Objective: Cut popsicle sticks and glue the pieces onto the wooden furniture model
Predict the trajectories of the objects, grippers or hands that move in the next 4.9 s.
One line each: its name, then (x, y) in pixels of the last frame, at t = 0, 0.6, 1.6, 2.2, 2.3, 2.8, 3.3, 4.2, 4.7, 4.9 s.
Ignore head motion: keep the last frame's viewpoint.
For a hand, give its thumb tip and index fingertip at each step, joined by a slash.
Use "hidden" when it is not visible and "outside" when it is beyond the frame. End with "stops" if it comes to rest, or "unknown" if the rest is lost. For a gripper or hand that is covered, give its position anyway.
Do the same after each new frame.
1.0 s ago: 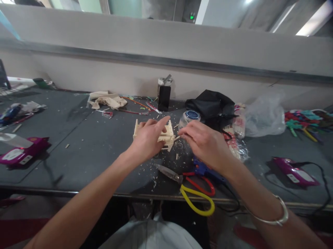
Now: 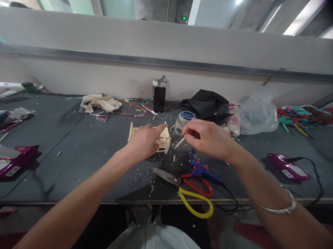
longer wooden stick: (180, 143) (176, 149) stops
short wooden stick piece: (174, 158) (174, 158) (184, 161) (179, 168) (179, 168) (174, 169) (159, 165) (139, 146) (137, 143) (137, 144)
left hand: (155, 142)/(166, 125) (157, 153)/(161, 153) (183, 160)/(180, 163) (182, 171)/(179, 175) (182, 172)/(180, 176) (177, 174)/(174, 177) (159, 170)/(158, 172) (124, 154)/(122, 155) (126, 154)/(124, 156) (127, 154)/(125, 156)
right hand: (185, 135)/(182, 137) (168, 141)/(167, 135) (185, 160)/(181, 159) (179, 166)/(178, 169) (179, 167)/(178, 170) (174, 168)/(175, 171) (159, 164)/(160, 167) (139, 145)/(140, 145) stops

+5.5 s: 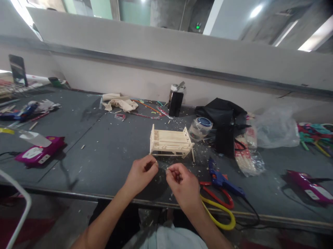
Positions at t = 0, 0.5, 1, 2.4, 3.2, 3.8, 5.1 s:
short wooden stick piece: (168, 169) (170, 171) (177, 167) (166, 170) (159, 172) (159, 172) hidden
left hand: (156, 164)/(157, 171) (174, 176)/(175, 175) (177, 168)/(172, 176) (149, 151)/(148, 139) (151, 148)/(159, 142) (152, 150)/(157, 145) (157, 147)/(154, 150)
right hand: (168, 171)/(168, 173) (176, 169)/(175, 171) (179, 169)/(177, 171) (168, 170)/(168, 174) (161, 148)/(158, 144) (161, 149)/(158, 148) (158, 169)/(158, 169)

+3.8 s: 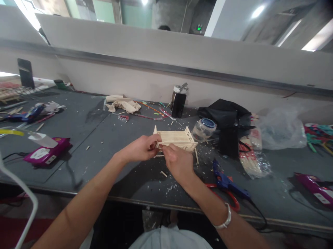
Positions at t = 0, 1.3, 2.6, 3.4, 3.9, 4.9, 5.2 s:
wooden stick furniture model: (175, 140) (175, 142) (175, 141) (178, 148) (175, 145) (171, 150) (171, 149)
short wooden stick piece: (164, 174) hidden (196, 152) (201, 158) (197, 158) (190, 168) (189, 168)
left hand: (156, 151)/(161, 147) (161, 148)/(158, 151) (156, 145)/(155, 149) (158, 150)/(155, 158) (154, 149)/(153, 153) (178, 163)/(179, 159) (178, 160)/(179, 158)
right hand: (165, 150)/(162, 149) (162, 170)/(162, 171) (199, 147)/(196, 150) (204, 153)/(202, 156) (200, 153)/(199, 156) (192, 163)/(191, 166) (191, 162)/(190, 165)

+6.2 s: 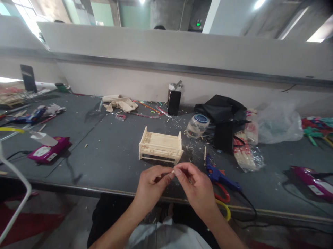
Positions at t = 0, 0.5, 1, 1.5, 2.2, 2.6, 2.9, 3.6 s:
short wooden stick piece: (173, 171) (173, 169) (168, 164) (175, 153) (177, 153) (176, 154) (175, 156) (177, 170)
blue hot glue gun: (219, 176) (219, 176) (219, 176) (219, 176) (219, 176) (220, 172) (220, 175) (254, 182)
left hand: (173, 174)/(176, 173) (171, 172)/(176, 171) (168, 162)/(168, 162) (174, 154)/(175, 153) (175, 153)/(178, 153) (174, 154)/(175, 154) (173, 158)/(174, 157) (177, 172)/(177, 172)
right hand: (177, 170)/(175, 171) (176, 170)/(174, 173) (193, 176)/(190, 173) (186, 175)/(183, 177) (187, 175)/(183, 177) (218, 176)/(212, 167) (226, 181)/(219, 166) (244, 185)/(228, 182)

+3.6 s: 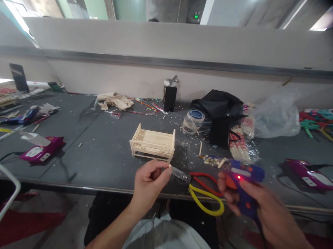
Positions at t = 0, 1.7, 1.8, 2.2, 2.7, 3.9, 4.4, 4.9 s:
short wooden stick piece: (170, 166) (172, 169) (171, 168) (168, 160) (165, 158) (165, 159) (165, 159) (160, 155)
blue hot glue gun: (241, 176) hidden hidden hidden (212, 200) (212, 197) (212, 198) (221, 180)
left hand: (169, 169)/(169, 169) (169, 173)/(173, 171) (169, 171)/(172, 170) (169, 162)/(167, 168) (165, 160)/(164, 166) (165, 161)/(165, 165) (165, 161)/(165, 165) (160, 157)/(160, 155)

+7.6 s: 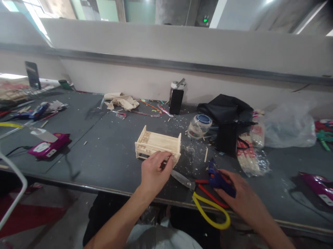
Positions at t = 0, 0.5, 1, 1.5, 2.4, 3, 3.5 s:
right hand: (217, 185)/(220, 172) (212, 179)/(211, 163) (183, 159)/(179, 148) (176, 155)/(174, 155) stops

